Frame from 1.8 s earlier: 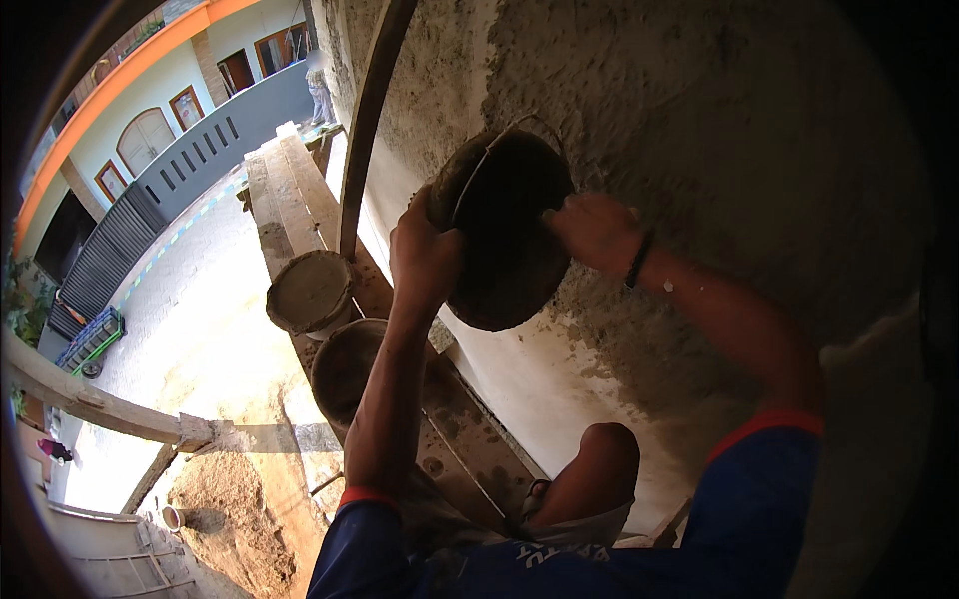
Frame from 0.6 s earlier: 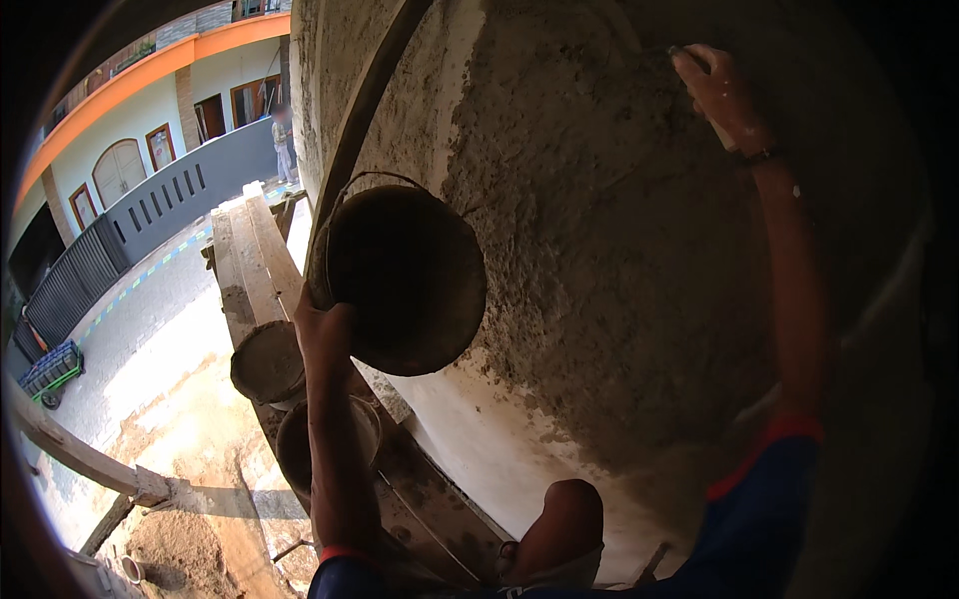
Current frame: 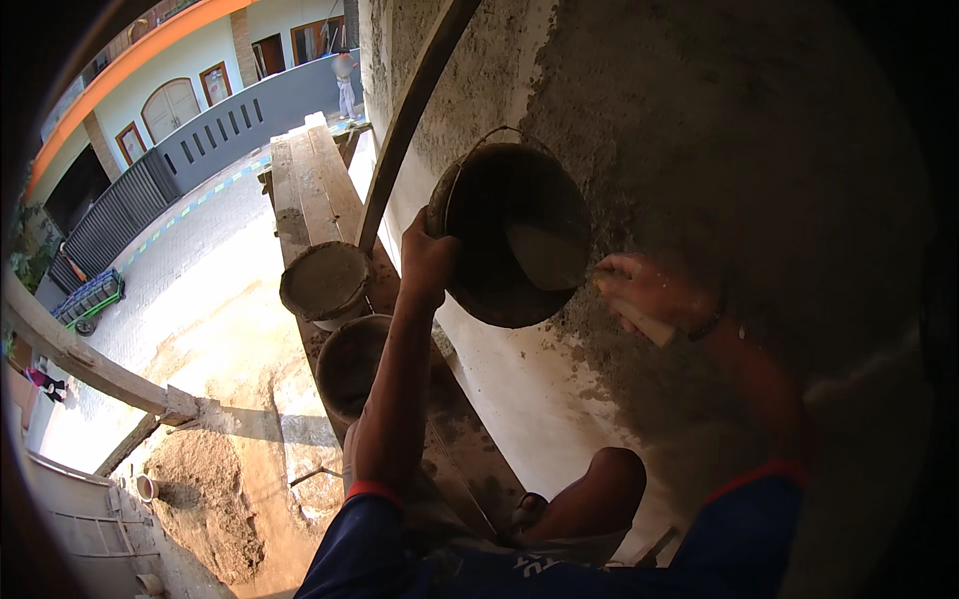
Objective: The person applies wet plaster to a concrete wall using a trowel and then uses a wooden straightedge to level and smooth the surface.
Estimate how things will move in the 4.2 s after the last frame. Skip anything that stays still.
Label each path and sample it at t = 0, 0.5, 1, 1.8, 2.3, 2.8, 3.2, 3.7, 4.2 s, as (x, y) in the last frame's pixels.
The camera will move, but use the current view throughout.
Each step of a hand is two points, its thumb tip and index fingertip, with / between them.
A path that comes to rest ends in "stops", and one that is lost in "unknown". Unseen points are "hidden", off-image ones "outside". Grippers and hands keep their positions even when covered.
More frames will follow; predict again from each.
black mortar bucket: (509, 234) (497, 241) (491, 248) (523, 257) (521, 268) (500, 230) (457, 211) (479, 226) (500, 239)
wooden-handled plastering trowel: (572, 270) (549, 269) (531, 269) hidden hidden (535, 242) (589, 78) (648, 149) (539, 250)
left hand: (454, 243)/(451, 209) (450, 249)/(440, 224) (444, 249)/(444, 215) (469, 256)/(471, 218) (484, 262)/(484, 220) (441, 244)/(437, 214) (403, 235)/(396, 204) (417, 243)/(414, 213) (440, 252)/(439, 212)
right hand: (599, 284)/(598, 278) (547, 300)/(527, 277) (585, 277)/(560, 261) (584, 254)/(574, 236) (565, 310)/(561, 300) (573, 266)/(569, 235) (664, 88)/(655, 85) (674, 166)/(678, 167) (545, 275)/(549, 269)

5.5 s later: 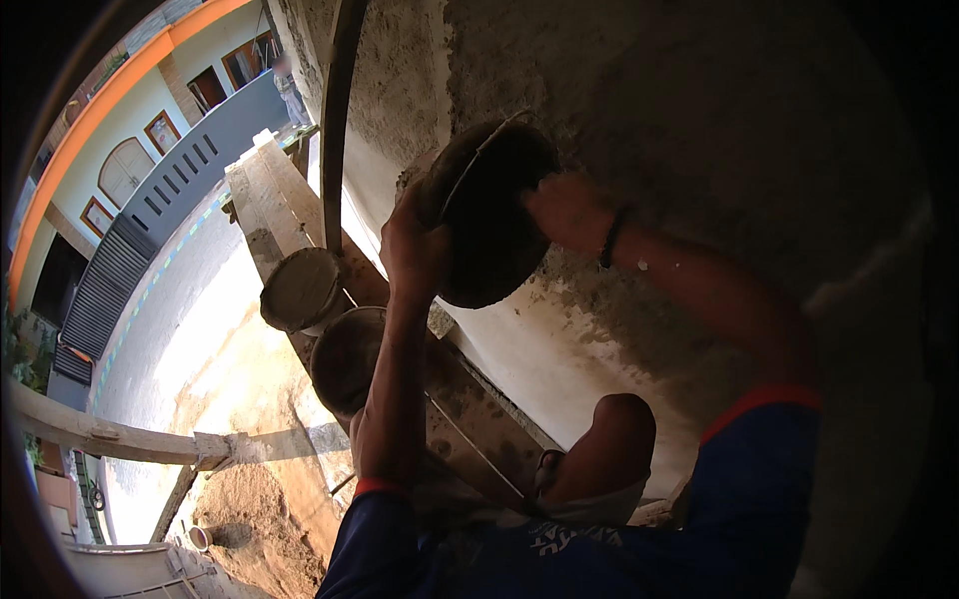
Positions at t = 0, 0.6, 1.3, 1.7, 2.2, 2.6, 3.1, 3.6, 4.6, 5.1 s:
black mortar bucket: (484, 213) (491, 221) (438, 231) (475, 242) (485, 251) (487, 248) (477, 244) (476, 229) (416, 232) (384, 226)
wooden-handled plastering trowel: hidden (517, 270) (700, 180) (573, 293) (499, 272) (520, 235) hidden hidden (499, 298) (665, 117)
left hand: (438, 224)/(432, 183) (439, 227)/(433, 197) (386, 240)/(382, 216) (418, 239)/(415, 213) (424, 250)/(428, 218) (433, 242)/(434, 210) (430, 243)/(427, 210) (431, 234)/(430, 190) (367, 242)/(358, 222) (332, 247)/(321, 233)
right hand: (544, 205)/(545, 206) (536, 282)/(533, 265) (716, 217)/(715, 190) (616, 299)/(614, 277) (540, 287)/(522, 273) (555, 253)/(540, 243) (545, 280)/(535, 268) (535, 232)/(528, 218) (559, 327)/(538, 283) (692, 157)/(687, 129)

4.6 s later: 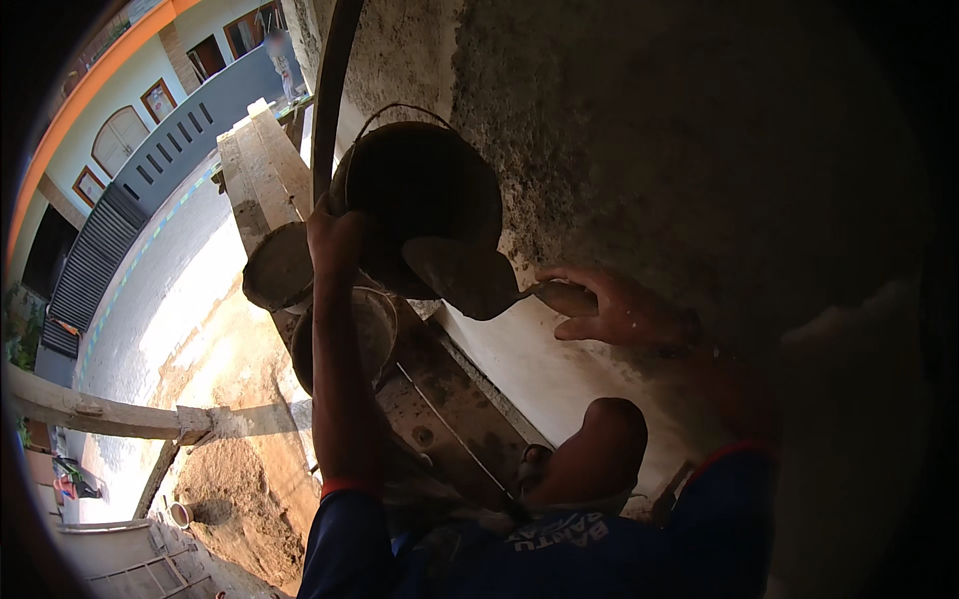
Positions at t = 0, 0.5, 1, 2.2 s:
black mortar bucket: (417, 208) (382, 199) (403, 165) (243, 453)
wooden-handled plastering trowel: (502, 288) (701, 111) (641, 256) (516, 323)
left hand: (363, 215)/(355, 194) (325, 219)/(315, 204) (333, 195)/(331, 183) (263, 501)/(261, 499)
right hand: (564, 324)/(545, 274) (727, 158)/(722, 127) (672, 288)/(661, 246) (555, 331)/(539, 306)

